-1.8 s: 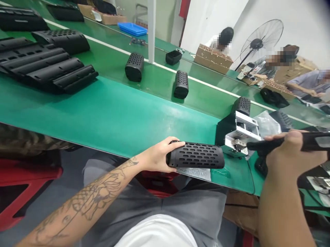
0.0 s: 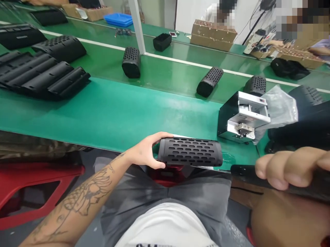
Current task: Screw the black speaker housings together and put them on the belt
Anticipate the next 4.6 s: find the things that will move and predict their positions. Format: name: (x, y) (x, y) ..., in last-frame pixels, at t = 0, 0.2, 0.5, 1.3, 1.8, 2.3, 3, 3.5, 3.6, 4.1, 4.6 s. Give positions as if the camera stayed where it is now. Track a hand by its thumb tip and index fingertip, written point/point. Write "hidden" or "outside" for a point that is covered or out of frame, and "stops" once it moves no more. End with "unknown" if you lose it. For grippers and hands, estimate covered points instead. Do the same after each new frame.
black electric screwdriver: hidden (288, 181) (276, 177) (269, 176) (302, 123) (257, 172) (230, 160) (240, 162) (252, 152) (305, 125) (213, 168)
black perforated speaker housing: (190, 152) (187, 153) (186, 153) (184, 153) (188, 150) (185, 151) (181, 150) (184, 149) (186, 150) (189, 148) (182, 152)
left hand: (166, 165)/(174, 137) (164, 165)/(173, 138) (165, 165)/(173, 138) (166, 164)/(173, 136) (170, 161)/(175, 134) (174, 165)/(173, 133) (176, 165)/(175, 134) (176, 165)/(175, 133) (176, 165)/(175, 133) (177, 165)/(175, 133) (179, 166)/(179, 135)

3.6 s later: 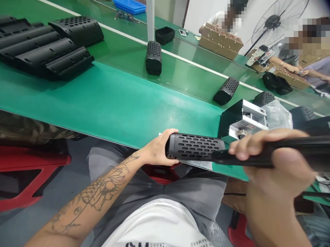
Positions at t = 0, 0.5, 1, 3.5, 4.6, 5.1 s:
black electric screwdriver: (273, 154) (299, 136) (245, 165) (296, 174) (272, 155) (292, 134)
black perforated speaker housing: (196, 148) (197, 147) (197, 148) (190, 141) (191, 141) (194, 143)
left hand: (177, 162)/(179, 131) (178, 162)/(180, 130) (180, 163)/(183, 133) (199, 156)/(206, 132) (201, 156)/(206, 131) (207, 157)/(209, 133)
right hand: (269, 150)/(262, 144) (288, 128)/(290, 130) (246, 176)/(241, 154) (312, 176)/(313, 161) (249, 155)/(251, 151) (288, 125)/(286, 127)

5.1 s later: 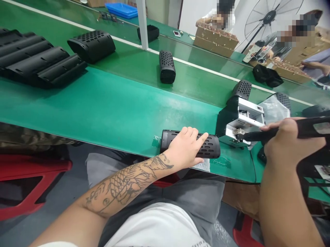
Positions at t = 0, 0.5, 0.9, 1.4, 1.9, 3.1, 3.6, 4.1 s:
black electric screwdriver: (289, 131) (267, 167) (242, 153) (234, 155) (230, 155) hidden (209, 160) (198, 161)
black perforated speaker housing: (190, 144) (189, 144) (186, 145) (188, 145) (188, 145) (193, 149) (187, 150) (186, 150)
left hand: (203, 158)/(204, 133) (194, 136)/(182, 136) (197, 136)/(183, 137) (197, 135)/(184, 138) (199, 136)/(184, 139) (177, 164)/(181, 132) (179, 163)/(183, 135) (180, 163)/(183, 135)
right hand: (284, 121)/(282, 124) (283, 173)/(272, 154) (225, 153)/(224, 142) (223, 157)/(224, 147) (215, 163)/(216, 153) unknown

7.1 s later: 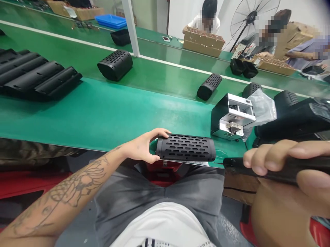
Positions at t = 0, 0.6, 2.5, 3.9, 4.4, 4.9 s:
black electric screwdriver: (281, 169) (252, 160) (257, 160) hidden (273, 125) (201, 154)
left hand: (158, 159)/(167, 139) (158, 160)/(168, 140) (171, 162)/(170, 130) (174, 162)/(173, 134) stops
right hand: (293, 175)/(289, 158) (248, 160)/(250, 152) (267, 165)/(265, 149) unknown

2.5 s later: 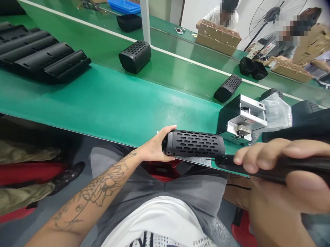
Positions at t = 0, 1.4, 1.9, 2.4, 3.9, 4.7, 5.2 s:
black electric screwdriver: (276, 168) hidden (289, 132) (226, 156) hidden hidden (276, 157)
black perforated speaker housing: (194, 144) (195, 144) (195, 144) (194, 145) (187, 144) (191, 148) (191, 141)
left hand: (174, 158)/(176, 126) (176, 159)/(178, 131) (177, 159)/(178, 130) (178, 160)/(180, 130) (181, 169)/(171, 143) (184, 158)/(204, 141) (190, 153)/(202, 130)

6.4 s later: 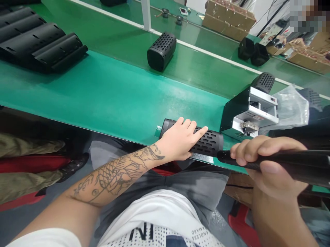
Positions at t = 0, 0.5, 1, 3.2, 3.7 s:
black electric screwdriver: (276, 161) (302, 127) hidden hidden (215, 135)
left hand: (190, 150)/(205, 127) (197, 149)/(207, 124) (192, 150)/(206, 125) (199, 128)/(195, 126) (195, 134)/(193, 133)
right hand: (262, 164)/(265, 159) (297, 115)/(298, 117) unknown

